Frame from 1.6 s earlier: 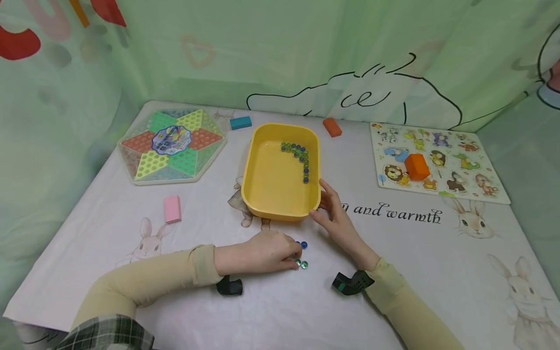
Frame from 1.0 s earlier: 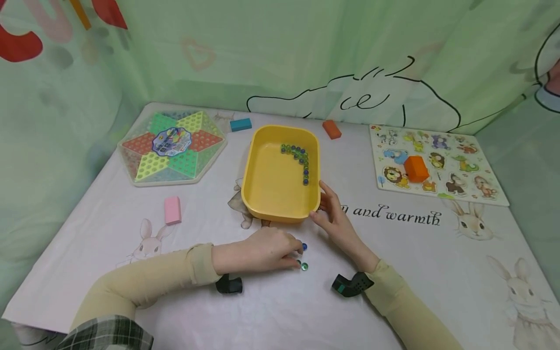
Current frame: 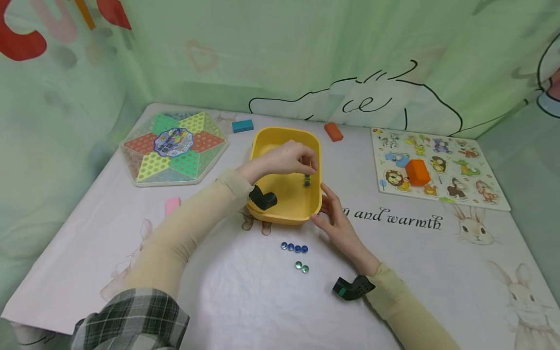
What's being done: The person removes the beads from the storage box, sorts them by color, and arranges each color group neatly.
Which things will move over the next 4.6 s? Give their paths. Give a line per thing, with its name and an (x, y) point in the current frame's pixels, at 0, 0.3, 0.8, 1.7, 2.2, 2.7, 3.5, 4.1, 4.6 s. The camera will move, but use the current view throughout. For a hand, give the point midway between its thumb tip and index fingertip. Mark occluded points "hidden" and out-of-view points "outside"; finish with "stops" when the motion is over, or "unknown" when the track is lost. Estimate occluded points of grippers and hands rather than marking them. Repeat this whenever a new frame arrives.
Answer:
blue glass bead: (307, 184) (307, 184) (307, 185) (307, 178) (294, 193) (280, 236) (277, 242) stops
left hand: (328, 173) (321, 180) (320, 184) (319, 180) (305, 195) (291, 237) (289, 243) (292, 244) (295, 247)

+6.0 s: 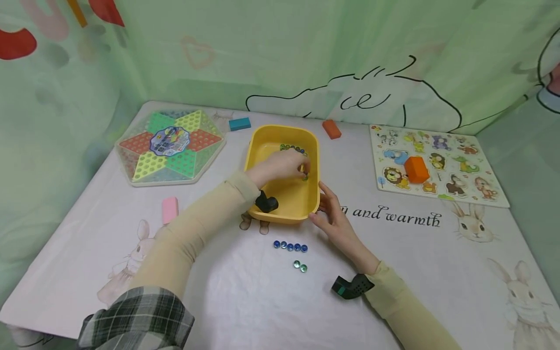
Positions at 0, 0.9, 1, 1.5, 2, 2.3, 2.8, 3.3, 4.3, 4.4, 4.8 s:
green glass bead: (304, 177) (304, 177) (302, 177) (299, 187) (288, 225) (288, 258) (289, 262) stops
left hand: (319, 175) (314, 183) (314, 180) (311, 188) (301, 228) (301, 256) (301, 261) (306, 263) (300, 263) stops

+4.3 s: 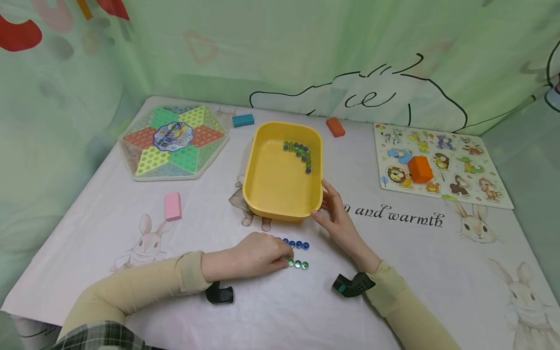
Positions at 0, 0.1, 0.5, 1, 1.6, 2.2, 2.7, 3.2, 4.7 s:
blue glass bead: (308, 170) (308, 170) (308, 170) (308, 170) (308, 170) (308, 170) (306, 173) hidden (273, 237)
left hand: (302, 261) (302, 261) (301, 258) (312, 220) (323, 165) (322, 171) (318, 175) (315, 178) (286, 237)

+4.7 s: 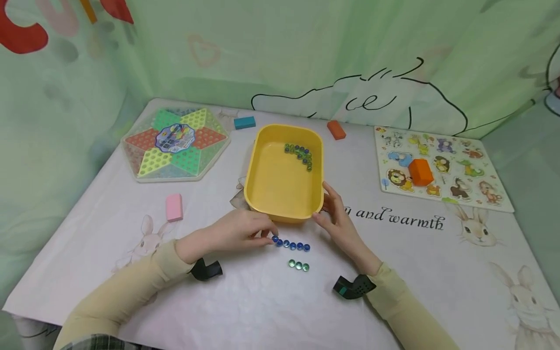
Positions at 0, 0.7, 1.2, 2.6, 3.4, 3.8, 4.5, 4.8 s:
left hand: (287, 238) (285, 241) (287, 240) (324, 168) (323, 166) (322, 169) (314, 177) (309, 181)

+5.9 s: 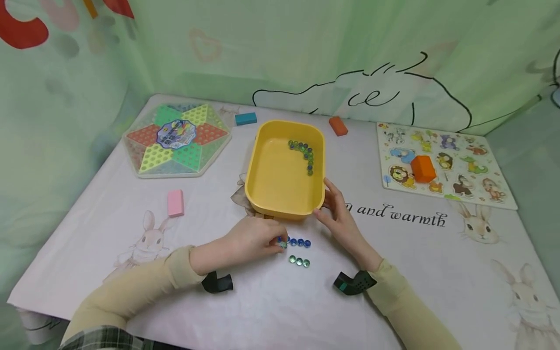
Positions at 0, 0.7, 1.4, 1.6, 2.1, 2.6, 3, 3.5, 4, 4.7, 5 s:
green glass bead: (283, 244) (286, 257) stops
left hand: (297, 246) (299, 259) (305, 250) (313, 245) (324, 179) (321, 169) (323, 176) (323, 177) (316, 182) (309, 189) (311, 196)

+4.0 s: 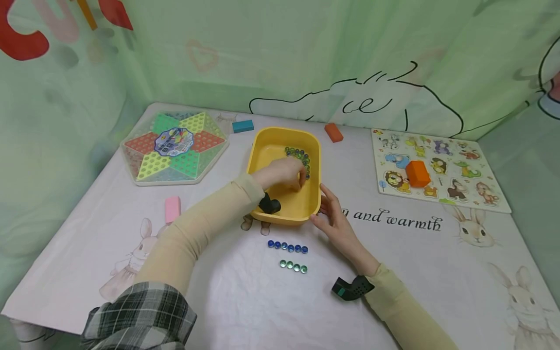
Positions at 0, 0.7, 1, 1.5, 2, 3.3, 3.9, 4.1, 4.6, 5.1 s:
green glass bead: hidden hidden hidden (285, 227) (276, 257) hidden (276, 262) stops
left hand: (312, 187) (305, 194) (307, 201) (300, 231) (292, 259) (297, 260) (312, 205) (315, 179) (319, 171) (319, 176)

